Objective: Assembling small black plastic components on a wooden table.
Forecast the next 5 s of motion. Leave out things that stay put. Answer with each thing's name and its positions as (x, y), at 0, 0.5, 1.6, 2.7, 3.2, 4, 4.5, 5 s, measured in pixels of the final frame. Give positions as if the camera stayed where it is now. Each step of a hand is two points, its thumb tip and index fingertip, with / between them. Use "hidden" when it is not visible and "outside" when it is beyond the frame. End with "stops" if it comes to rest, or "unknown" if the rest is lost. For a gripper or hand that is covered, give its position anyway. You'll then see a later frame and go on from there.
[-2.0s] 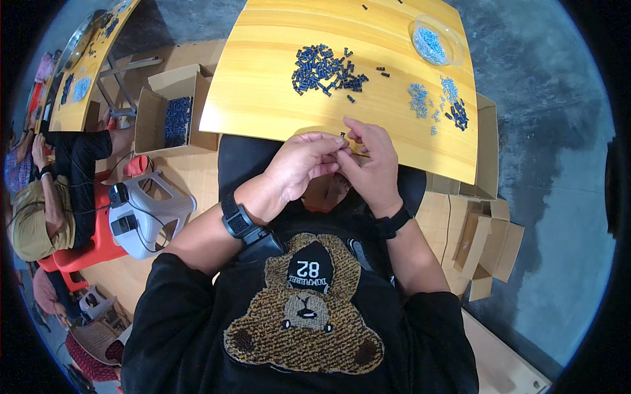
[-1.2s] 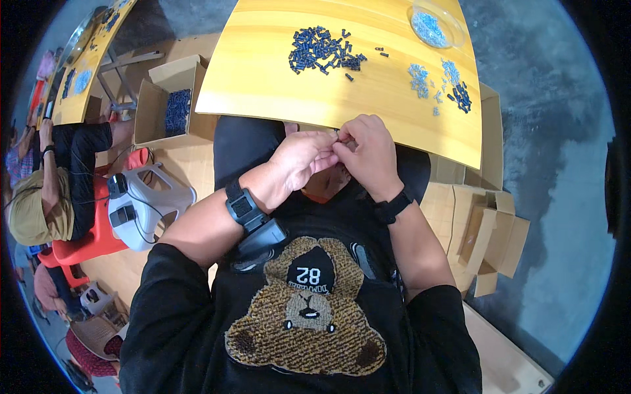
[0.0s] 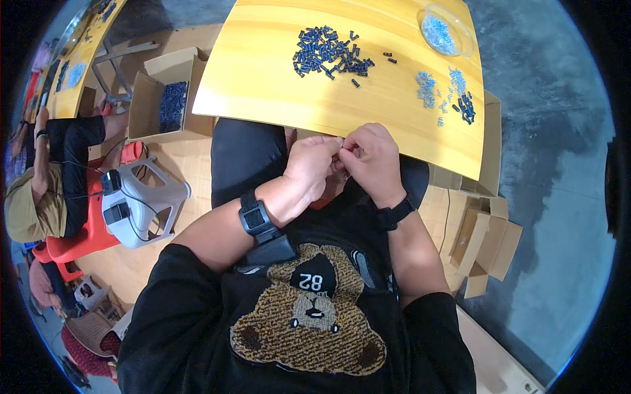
small black plastic component: (341, 143) (260, 144) hidden hidden hidden hidden hidden hidden
left hand: (337, 139)/(345, 138) (244, 144)/(254, 146) (306, 50)/(286, 28) (321, 74)/(303, 33) (302, 58)/(295, 33) (199, 7)/(207, 14) unknown
right hand: (347, 150)/(354, 147) (372, 142)/(374, 138) (369, 139)/(369, 137) (379, 117)/(373, 120) (381, 117)/(373, 117) (384, 120)/(376, 117) (387, 121)/(378, 118) (530, 41)/(520, 24)

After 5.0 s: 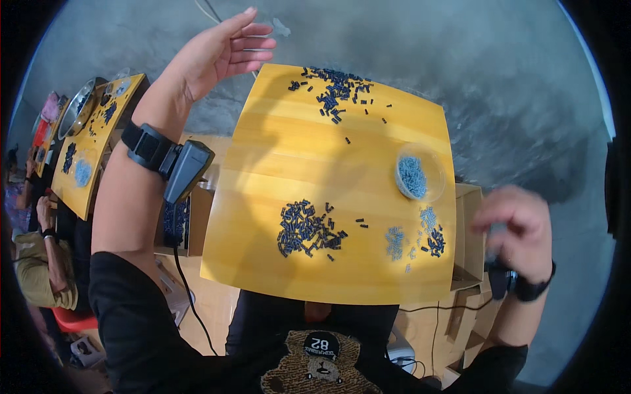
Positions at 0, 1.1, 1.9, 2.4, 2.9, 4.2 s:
pile of black plastic components: (337, 90) (337, 90) (334, 96) (325, 94) (328, 102) (330, 97)
left hand: (255, 14)/(270, 37) (286, 103)/(274, 89) (300, 123)/(288, 90) (302, 125)/(287, 87) (306, 134)/(290, 89) (314, 128)/(294, 87)
right hand: (478, 242)/(475, 220) (386, 75)/(386, 85) (336, 79)/(337, 71) (317, 75)/(316, 66) (312, 97)/(313, 81) (326, 80)/(319, 71)

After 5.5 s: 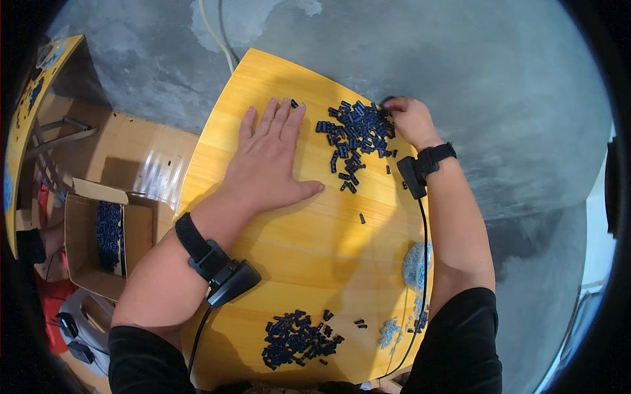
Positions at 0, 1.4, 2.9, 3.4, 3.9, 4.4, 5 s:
pile of black plastic components: (357, 130) (349, 137) (352, 136) (350, 137) (353, 138) (347, 139) (339, 152)
right hand: (392, 113)/(384, 106) (349, 113)/(350, 97) (393, 118)/(390, 113) (375, 112)/(379, 111) (390, 118)/(397, 120) (356, 106)/(366, 96) (331, 123)/(337, 101)

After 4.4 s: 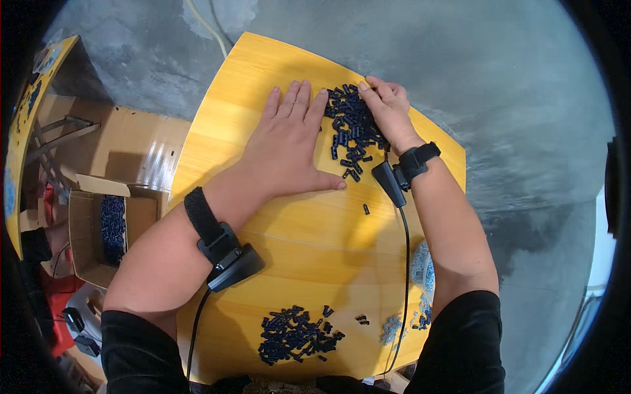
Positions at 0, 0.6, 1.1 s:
pile of black plastic components: (352, 124) (342, 138) (348, 170)
right hand: (360, 89)/(371, 79) (334, 107)/(340, 84) (342, 149)/(348, 116)

